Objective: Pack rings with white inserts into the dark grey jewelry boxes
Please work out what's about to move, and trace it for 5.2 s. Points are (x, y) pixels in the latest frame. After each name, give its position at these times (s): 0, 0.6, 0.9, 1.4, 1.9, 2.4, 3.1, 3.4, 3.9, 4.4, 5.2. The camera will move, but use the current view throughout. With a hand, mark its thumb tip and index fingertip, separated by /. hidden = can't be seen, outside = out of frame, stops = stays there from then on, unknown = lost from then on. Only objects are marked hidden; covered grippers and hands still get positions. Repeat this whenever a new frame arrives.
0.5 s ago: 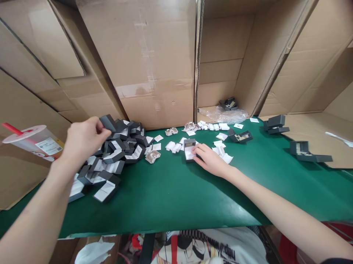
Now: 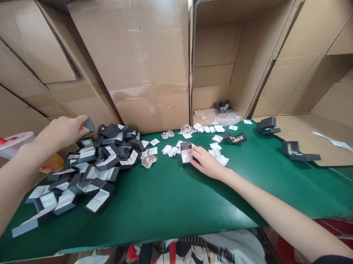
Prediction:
dark grey jewelry box: (88, 125) (79, 118) (74, 112) hidden hidden hidden hidden hidden hidden hidden hidden
dark grey jewelry box: hidden hidden hidden hidden hidden (87, 167) (85, 125) (104, 133) (111, 133) stops
left hand: (88, 129)/(83, 129) (79, 117)/(68, 117) (72, 114)/(64, 112) (83, 114)/(80, 106) (83, 166)/(87, 159) (98, 171)/(100, 164) (87, 129)/(67, 119) (110, 134)/(102, 120) (168, 152)/(172, 154) (186, 165)/(186, 156) (186, 165)/(185, 157)

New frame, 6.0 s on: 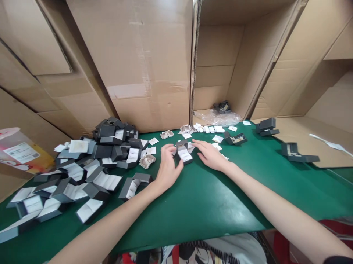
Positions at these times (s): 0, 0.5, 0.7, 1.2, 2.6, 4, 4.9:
dark grey jewelry box: (184, 153) (186, 161) (189, 163) (188, 163) (189, 164) (189, 165) (188, 171)
white square lid pad: hidden hidden hidden (199, 149) (193, 158) (187, 159) (187, 161)
left hand: (181, 160)/(177, 150) (184, 157)/(184, 152) (186, 160)/(187, 156) (185, 160)/(186, 150) (185, 162)/(186, 152) (183, 156)/(186, 152) (186, 165)/(188, 156)
right hand: (201, 153)/(191, 145) (196, 155)/(192, 154) (195, 156)/(191, 154) (202, 146)/(201, 144) (199, 158)/(190, 155) (193, 156)/(192, 158) (190, 166)/(189, 158)

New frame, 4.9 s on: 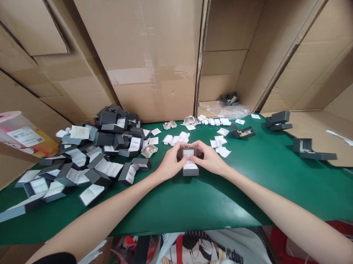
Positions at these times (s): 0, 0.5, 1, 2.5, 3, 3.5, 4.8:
dark grey jewelry box: (190, 162) (189, 164) (189, 164) (190, 162) (190, 165) (189, 164) (229, 163)
white square lid pad: (189, 153) (187, 153) (187, 154) (189, 153) (189, 155) (188, 154) (228, 156)
left hand: (187, 156)/(190, 148) (186, 157)/(188, 148) (187, 156)/(190, 149) (187, 156)/(188, 154) (187, 154)/(187, 157) (188, 156)/(189, 154) (209, 188)/(210, 186)
right hand: (191, 158)/(191, 150) (190, 158)/(189, 151) (191, 155)/(188, 151) (194, 158)/(191, 152) (193, 156)/(192, 154) (193, 154)/(192, 152) (228, 151)/(227, 148)

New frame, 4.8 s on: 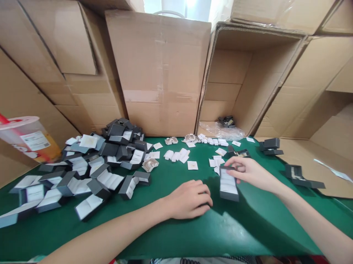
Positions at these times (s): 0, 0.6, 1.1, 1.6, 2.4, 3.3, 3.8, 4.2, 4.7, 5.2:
dark grey jewelry box: (228, 183) (149, 136) stops
dark grey jewelry box: (238, 153) (238, 153) (238, 153) (238, 153) (238, 153) (231, 144) (183, 166) stops
white folded insert: hidden hidden hidden hidden hidden hidden hidden (200, 152) (209, 155) (213, 154)
left hand: (209, 207)/(209, 205) (205, 210)/(209, 210) (205, 209)/(208, 210) (204, 209)/(207, 211) (204, 210)/(206, 213) (200, 185)/(204, 174) (183, 163)/(185, 155) (180, 162)/(182, 153) (179, 162)/(178, 151) (181, 165)/(184, 154)
right hand: (227, 171)/(226, 168) (160, 133)/(161, 133) (153, 164)/(152, 160) (164, 166)/(162, 163) (189, 155)/(184, 158) (228, 153)/(230, 144) (196, 170)/(193, 161) (204, 161)/(197, 159) (215, 153)/(211, 152) (215, 156)/(218, 146)

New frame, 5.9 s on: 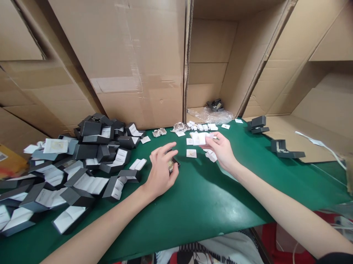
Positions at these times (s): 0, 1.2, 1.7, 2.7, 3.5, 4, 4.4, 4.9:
dark grey jewelry box: (173, 164) (165, 155) stops
white folded insert: (201, 139) (178, 155) (206, 137) (190, 166) (182, 158) (184, 154) (183, 154) (184, 158)
left hand: (174, 163)/(178, 153) (177, 161)/(176, 152) (176, 163)/(180, 156) (182, 173)/(185, 174) (176, 168)/(183, 168) (183, 174)/(187, 171) (182, 168)/(186, 161) (182, 162)/(181, 161)
right hand: (206, 138)/(209, 139) (194, 161)/(191, 161) (210, 137)/(209, 138) (193, 162)/(187, 154) (189, 165)/(187, 160) (191, 162)/(190, 157) (191, 163)/(192, 160) (195, 160)/(191, 158)

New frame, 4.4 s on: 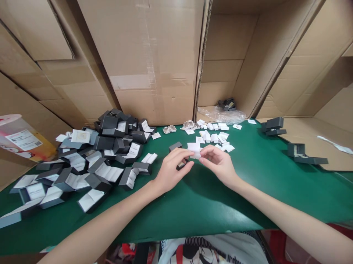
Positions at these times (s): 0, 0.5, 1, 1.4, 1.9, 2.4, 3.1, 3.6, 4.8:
dark grey jewelry box: (176, 150) (176, 150) (176, 150) (176, 150) (176, 150) (180, 155) (191, 171) (193, 169) (196, 171)
white folded insert: (194, 150) (195, 154) (195, 153) (195, 152) (195, 152) (196, 152) (190, 159) (191, 161) (192, 166)
left hand: (192, 163)/(196, 157) (192, 158)/(191, 157) (191, 157)/(192, 158) (190, 158)/(191, 158) (191, 158)/(191, 160) (175, 150)/(178, 143) (189, 157)/(190, 154) (190, 154)/(189, 152) (192, 159)/(191, 153)
right hand: (201, 159)/(202, 156) (205, 157)/(202, 155) (203, 156)/(204, 151) (202, 158)/(204, 155) (203, 156)/(203, 151) (203, 155)/(205, 154) (197, 162)/(195, 162) (197, 163)/(196, 162) (197, 166)/(195, 168)

